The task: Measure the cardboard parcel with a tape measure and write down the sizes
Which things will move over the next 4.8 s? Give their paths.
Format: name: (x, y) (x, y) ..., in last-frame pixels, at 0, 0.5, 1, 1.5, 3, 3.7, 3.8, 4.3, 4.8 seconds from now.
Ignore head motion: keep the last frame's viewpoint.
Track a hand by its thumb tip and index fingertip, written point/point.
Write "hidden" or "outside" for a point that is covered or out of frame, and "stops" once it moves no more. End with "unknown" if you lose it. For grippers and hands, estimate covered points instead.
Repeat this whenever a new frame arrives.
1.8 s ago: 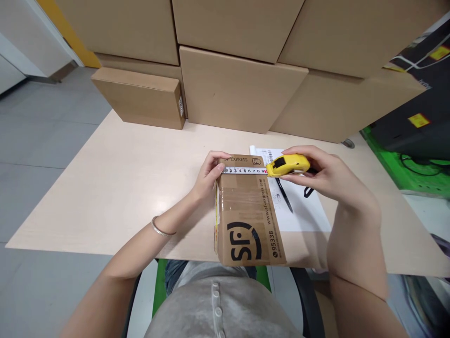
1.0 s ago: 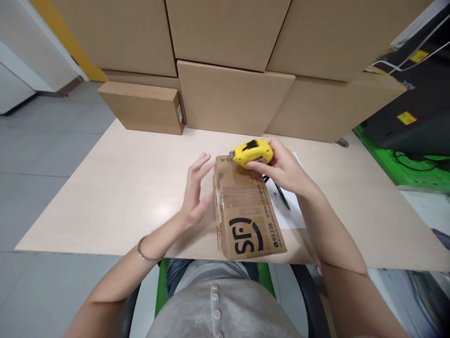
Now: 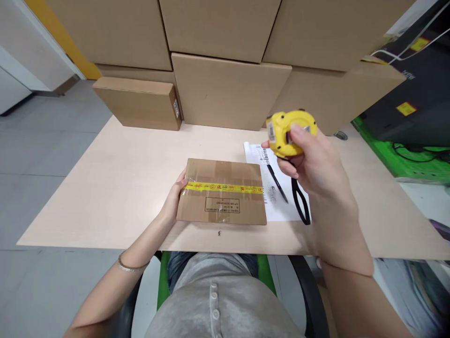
yellow tape measure: (292, 133) (225, 178) (228, 174) stops
black pen: (277, 183) (277, 183) (277, 183) (293, 176) (302, 192) (306, 191) stops
left hand: (189, 177)/(201, 169) (186, 179)/(187, 160) (190, 180)/(196, 173) stops
right hand: (286, 123)/(284, 133) (218, 172)/(225, 174) (279, 174)/(292, 189) (277, 187)/(279, 198) (267, 199)/(284, 201) stops

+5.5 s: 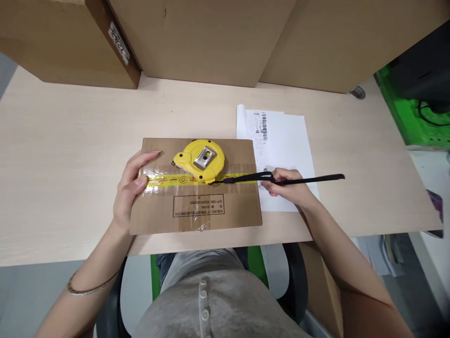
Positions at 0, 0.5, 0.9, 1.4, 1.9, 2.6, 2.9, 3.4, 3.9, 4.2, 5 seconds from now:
yellow tape measure: (202, 161) (202, 161) (202, 161) (202, 161) (202, 161) (202, 161) (202, 161) (137, 179) (253, 169) (283, 172) (187, 168)
black pen: (307, 180) (306, 180) (307, 179) (308, 179) (307, 178) (265, 161) (252, 238) stops
left hand: (144, 176)/(156, 155) (145, 177)/(155, 155) (146, 178)/(155, 155) (146, 177)/(155, 155) (146, 177)/(156, 154) (148, 177)/(158, 156) (125, 170)/(143, 141) (131, 157)/(163, 156) (145, 180)/(164, 160) (146, 180)/(163, 159) (115, 154)/(157, 142)
right hand: (260, 184)/(279, 187) (259, 184)/(280, 187) (260, 185)/(281, 187) (262, 185)/(282, 187) (261, 186)/(282, 188) (266, 171)/(278, 185) (262, 149)/(256, 139) (141, 196)/(109, 177) (250, 186)/(250, 161) (279, 187)/(286, 162) (170, 194)/(185, 159)

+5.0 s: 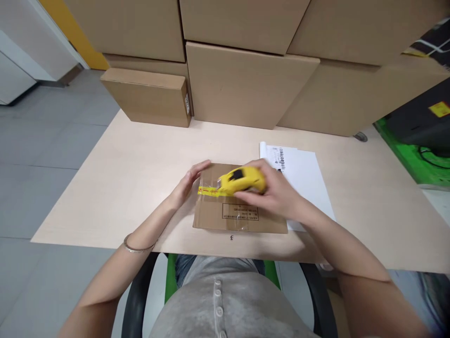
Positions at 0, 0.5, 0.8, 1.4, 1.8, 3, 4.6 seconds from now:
SF cardboard parcel with yellow tape: (239, 199) (238, 199) (244, 184) (241, 190) (245, 183) (246, 183) (244, 203)
yellow tape measure: (243, 180) (315, 186) (319, 216) (205, 170) (289, 174) (324, 180) (235, 155)
left hand: (187, 169)/(209, 163) (183, 166)/(209, 169) (204, 185)/(199, 161) (182, 160)/(201, 161) (198, 173)/(203, 165) (196, 174)/(203, 165) (213, 150)/(228, 155)
right hand: (234, 195)/(241, 175) (305, 179)/(303, 187) (313, 213)/(310, 215) (203, 179)/(187, 164) (283, 186)/(270, 168) (319, 191)/(310, 167) (228, 168)/(229, 156)

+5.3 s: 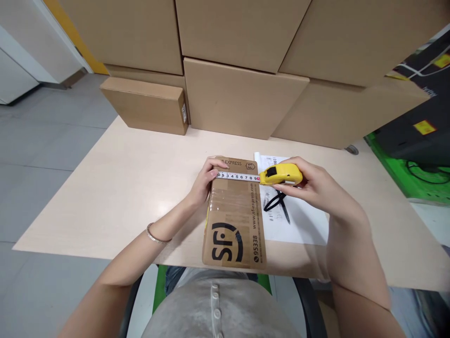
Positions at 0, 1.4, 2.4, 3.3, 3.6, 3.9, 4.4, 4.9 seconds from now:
SF cardboard parcel with yellow tape: (235, 213) (229, 205) stops
yellow tape measure: (282, 175) (283, 191) (235, 197) stops
black pen: (285, 208) hidden hidden (318, 215) (311, 220) (309, 220) stops
left hand: (218, 169)/(223, 171) (197, 185)/(207, 177) (201, 186)/(199, 164) (200, 188)/(202, 168) stops
right hand: (273, 187)/(276, 176) (275, 185)/(279, 189) (254, 173)/(255, 170) (274, 209)/(281, 212) (270, 215)/(279, 219) stops

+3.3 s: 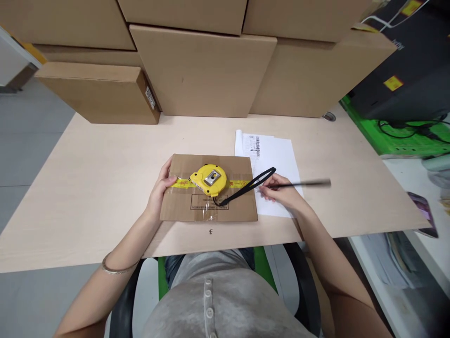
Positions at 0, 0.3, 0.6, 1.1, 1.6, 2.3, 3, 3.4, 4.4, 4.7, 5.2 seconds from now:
black pen: (297, 184) (292, 189) (290, 188) (290, 187) (288, 186) (291, 187) (290, 186) (290, 185) (275, 164) (242, 161) (242, 161)
left hand: (176, 176)/(177, 156) (176, 176)/(177, 156) (177, 175)/(175, 157) (177, 175)/(177, 157) (177, 176)/(176, 157) (177, 176)/(177, 156) (178, 175)/(177, 157) (179, 174)/(176, 157) (177, 175)/(176, 157) (179, 177)/(173, 152) (157, 169)/(186, 166)
right hand: (257, 186)/(264, 188) (253, 192)/(263, 195) (254, 193)/(262, 196) (253, 193)/(262, 195) (254, 193)/(262, 195) (255, 191)/(266, 196) (256, 193)/(265, 197) (256, 192)/(265, 197) (263, 179)/(274, 190) (260, 173)/(270, 181) (195, 193)/(204, 171)

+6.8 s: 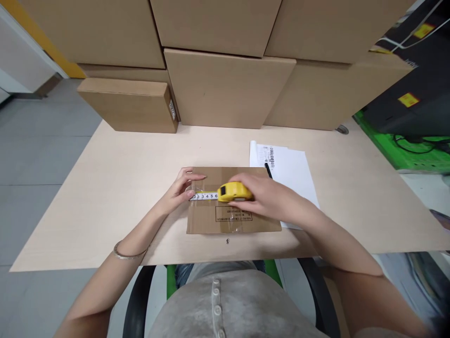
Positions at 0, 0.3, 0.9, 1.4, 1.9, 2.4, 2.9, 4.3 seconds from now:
SF cardboard parcel with yellow tape: (233, 200) (233, 200) (235, 198) (238, 199) (235, 203) (237, 197) (237, 196) (228, 214)
yellow tape measure: (235, 192) (208, 196) (308, 193) (332, 204) (209, 194) (317, 190) (311, 191) (220, 161)
left hand: (192, 191)/(202, 179) (181, 182)/(200, 178) (168, 181)/(190, 167) (190, 202)/(202, 180) (183, 192)/(196, 187) (186, 197)/(196, 187) (184, 196)/(196, 186) (190, 157)/(216, 161)
right hand: (232, 203)/(227, 191) (208, 203)/(204, 193) (297, 189)/(297, 189) (307, 214)/(319, 180) (205, 205)/(185, 189) (315, 199)/(301, 181) (304, 203)/(291, 178) (217, 176)/(208, 154)

